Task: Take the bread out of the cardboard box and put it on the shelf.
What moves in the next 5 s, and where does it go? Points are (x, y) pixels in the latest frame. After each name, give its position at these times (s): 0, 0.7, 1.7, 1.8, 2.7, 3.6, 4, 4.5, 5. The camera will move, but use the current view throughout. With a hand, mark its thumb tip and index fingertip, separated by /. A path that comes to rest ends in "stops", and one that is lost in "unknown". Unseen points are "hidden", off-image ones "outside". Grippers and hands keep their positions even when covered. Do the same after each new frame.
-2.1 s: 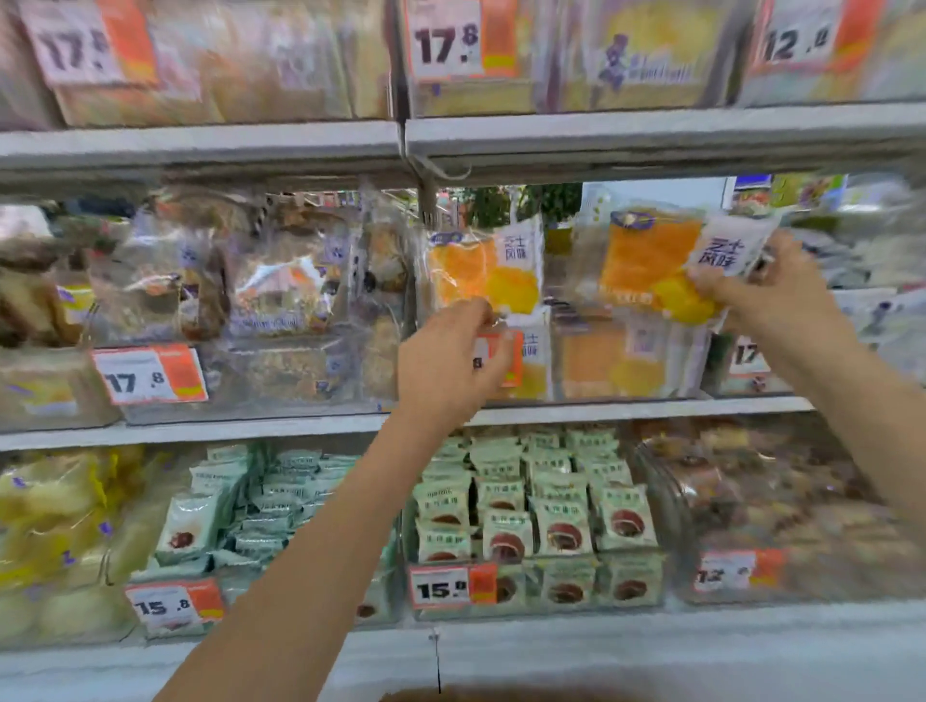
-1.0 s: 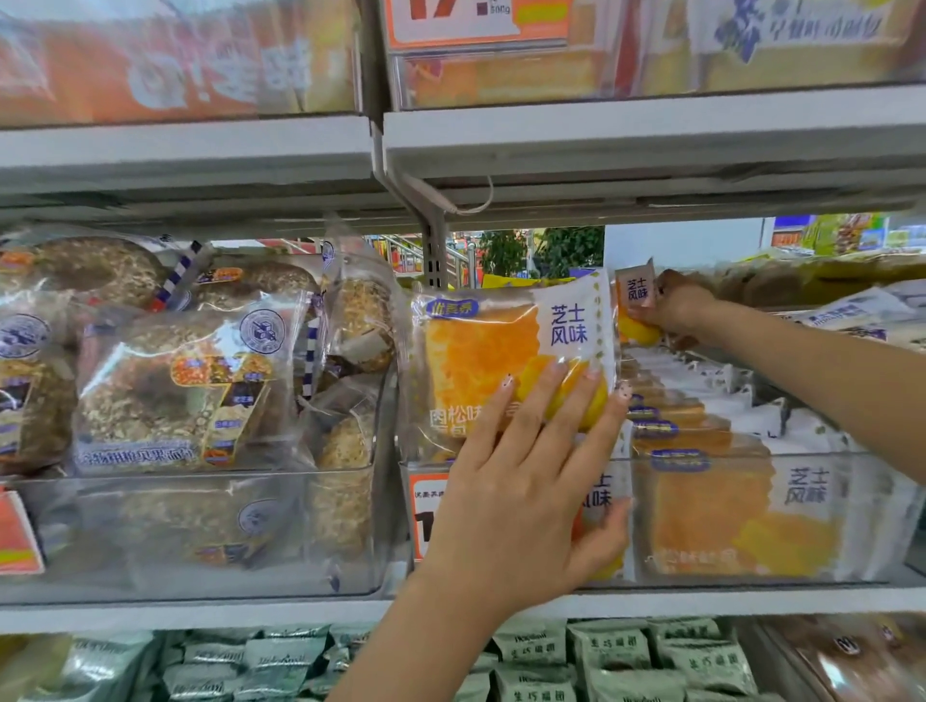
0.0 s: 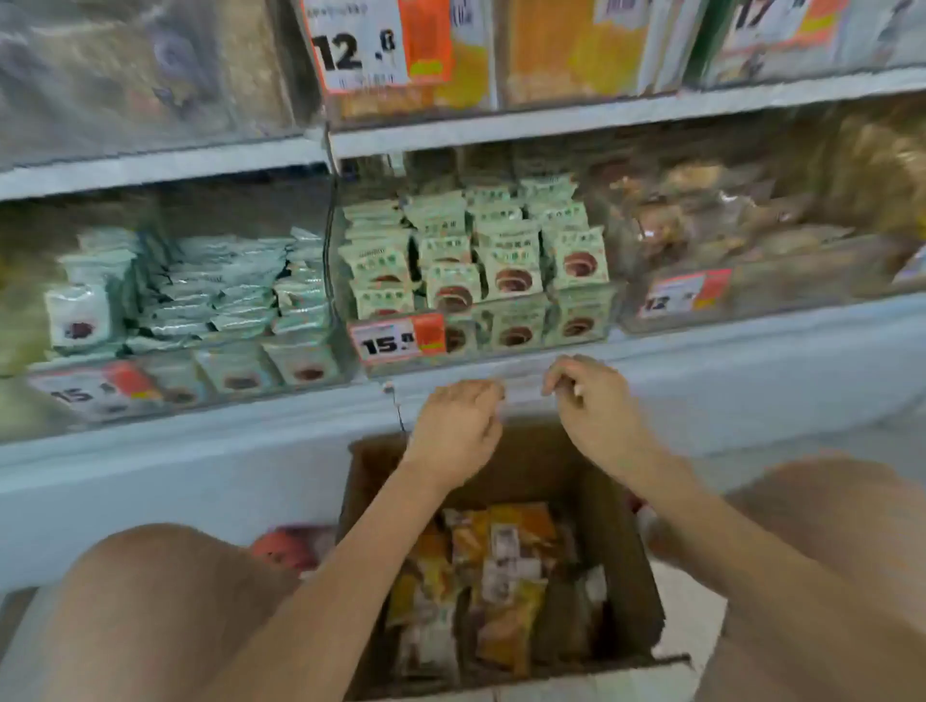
orange and white bread packet: (509, 620) (503, 612) (481, 574) (468, 583) (448, 395) outside outside outside outside
left hand: (494, 411)/(500, 393) (428, 645)/(432, 648) (462, 599)/(462, 603) (456, 584)/(459, 575) (446, 334)/(424, 350) outside outside outside (481, 8)/outside
right hand: (565, 382)/(547, 390) (521, 603)/(548, 592) (495, 577)/(500, 567) (485, 587)/(489, 572) (441, 407)/(436, 335) outside outside outside outside

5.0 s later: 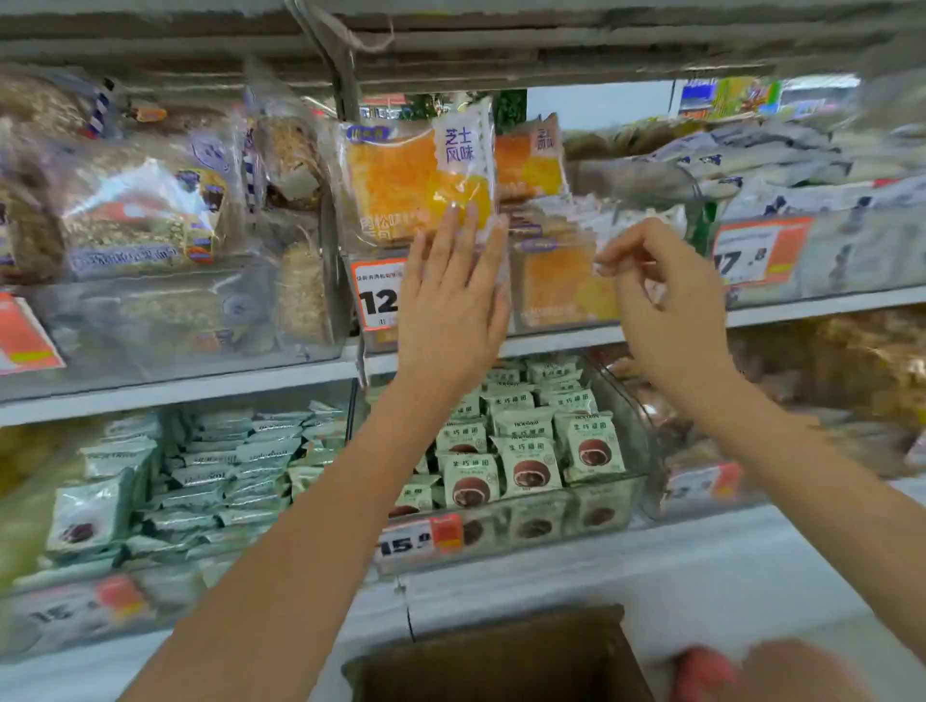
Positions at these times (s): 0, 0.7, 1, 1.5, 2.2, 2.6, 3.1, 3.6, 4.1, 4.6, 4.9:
orange and white bread packet: outside outside outside outside outside outside outside outside outside (538, 642) (657, 176)
left hand: (502, 279)/(494, 225) outside outside outside outside outside outside outside outside (566, 641)/(540, 584) (490, 310)/(483, 302)
right hand: (628, 261)/(599, 260) outside outside outside outside outside outside outside outside (551, 600)/(553, 572) (665, 201)/(689, 166)

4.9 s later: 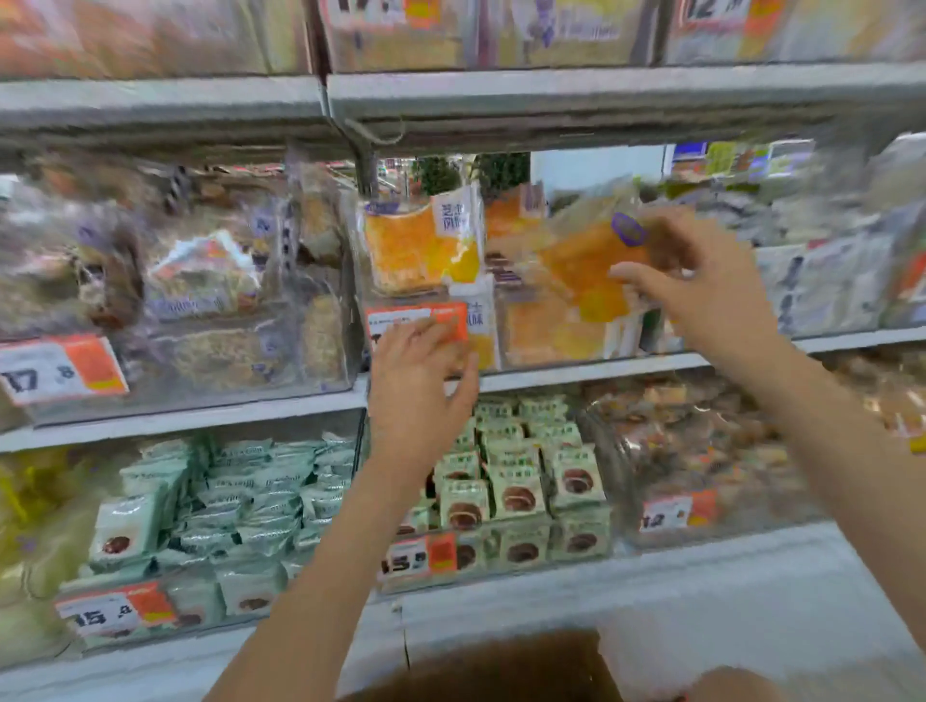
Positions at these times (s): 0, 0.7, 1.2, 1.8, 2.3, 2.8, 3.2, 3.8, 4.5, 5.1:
orange and white bread packet: (586, 258) (521, 231) (518, 221) (512, 254) hidden hidden hidden hidden hidden hidden
left hand: (473, 352)/(470, 345) (498, 297)/(487, 258) (497, 298)/(489, 258) (480, 546)/(486, 542) outside outside outside outside outside (413, 682)/outside
right hand: (602, 271)/(617, 247) (498, 220)/(491, 192) (529, 191)/(523, 164) (524, 507)/(503, 528) outside outside outside outside outside (513, 688)/(510, 681)

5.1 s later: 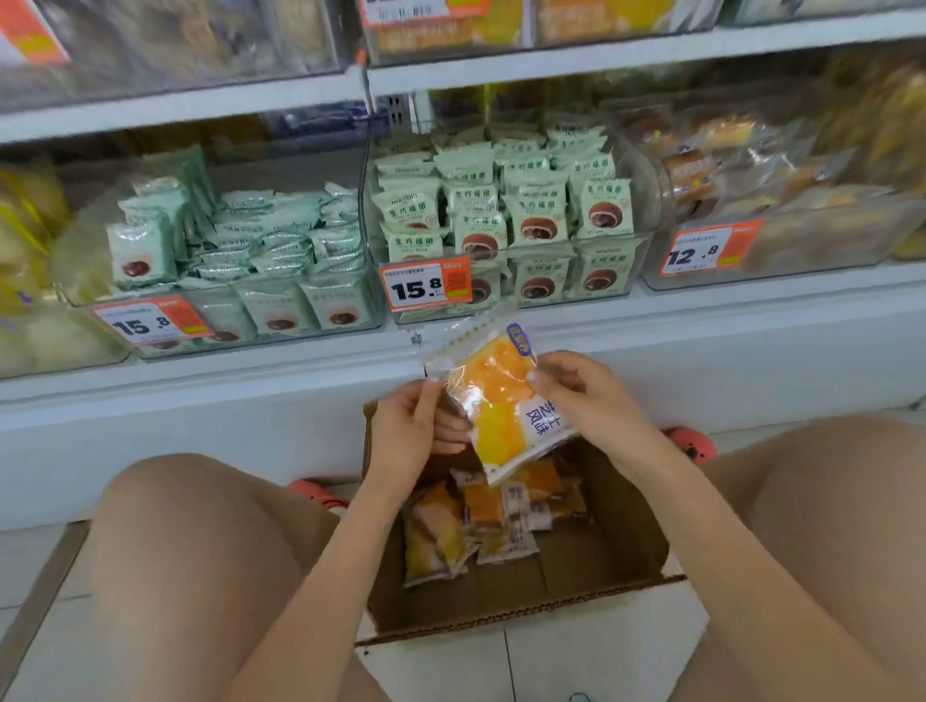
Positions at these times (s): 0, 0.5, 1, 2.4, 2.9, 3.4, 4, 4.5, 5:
orange and white bread packet: (501, 394) outside outside hidden hidden hidden hidden hidden outside
orange and white bread packet: (535, 482) (535, 482) (535, 482) (535, 482) (535, 482) (531, 479) (494, 494) (502, 461) (560, 151)
left hand: (431, 375)/(451, 397) outside outside (486, 307)/(500, 280) (432, 549)/(427, 543) (460, 524)/(467, 531) (459, 474)/(479, 502) (477, 422)/(490, 444) (420, 98)/(462, 156)
right hand: (524, 374)/(521, 371) outside outside (556, 261)/(528, 265) (523, 544)/(519, 547) (507, 488)/(507, 500) (506, 501)/(503, 515) (528, 432)/(520, 456) (581, 109)/(576, 109)

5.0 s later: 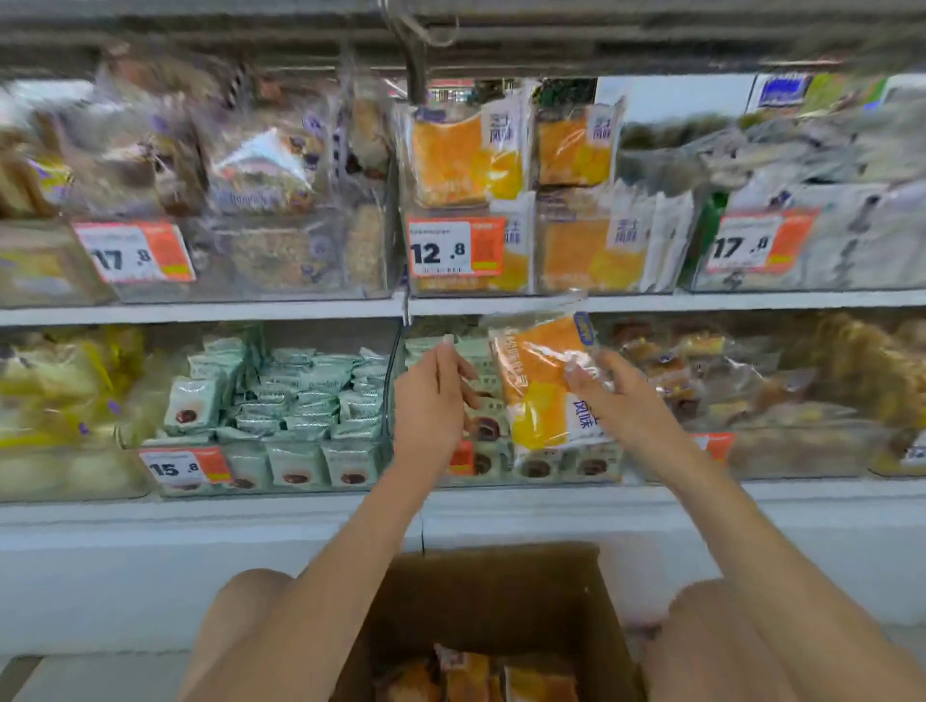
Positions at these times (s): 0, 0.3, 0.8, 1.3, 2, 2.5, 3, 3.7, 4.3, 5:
orange and white bread packet: (550, 379) (637, 115) (574, 150) (577, 153) (573, 143) stops
orange and white bread packet: (540, 686) (540, 686) (540, 686) (540, 686) (540, 686) (540, 686) (530, 682) (530, 688) (478, 657) (609, 229)
left hand: (444, 337)/(472, 376) (540, 226)/(532, 199) (536, 215)/(522, 168) (536, 213)/(521, 169) (531, 264)/(535, 219) (463, 618)/(471, 602) outside (444, 699)/outside (481, 638)/(487, 625) (474, 247)/(488, 271)
right hand: (564, 360)/(563, 353) (651, 110)/(680, 100) (567, 135)/(569, 114) (574, 123)/(587, 111) (649, 152)/(625, 141) (531, 637)/(522, 633) outside (513, 700)/(514, 685) (475, 654)/(480, 625) (614, 224)/(618, 186)

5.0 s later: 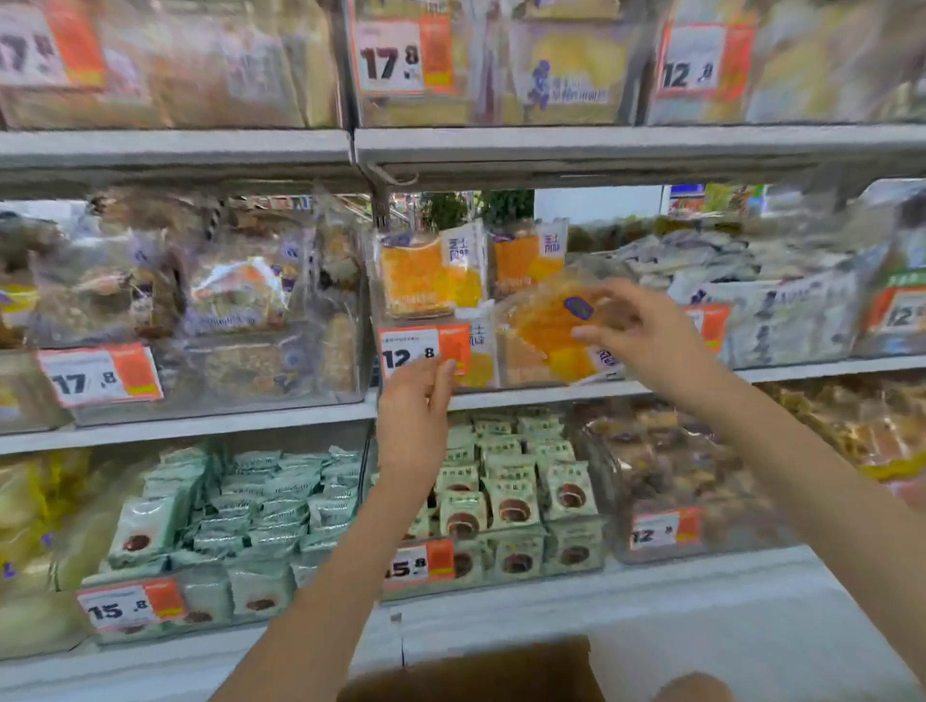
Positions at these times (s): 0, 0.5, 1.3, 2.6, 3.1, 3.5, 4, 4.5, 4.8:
orange and white bread packet: (561, 333) (541, 214) (523, 257) (519, 261) (519, 258) hidden hidden hidden hidden
left hand: (443, 355)/(457, 373) (477, 299)/(471, 264) (476, 297)/(471, 262) (476, 299)/(471, 265) (483, 326)/(483, 294) outside/(467, 686) outside outside outside
right hand: (566, 332)/(565, 302) (543, 218)/(547, 190) (512, 241)/(520, 222) (509, 224)/(525, 221) (527, 263)/(528, 247) (489, 687)/(481, 683) outside outside outside

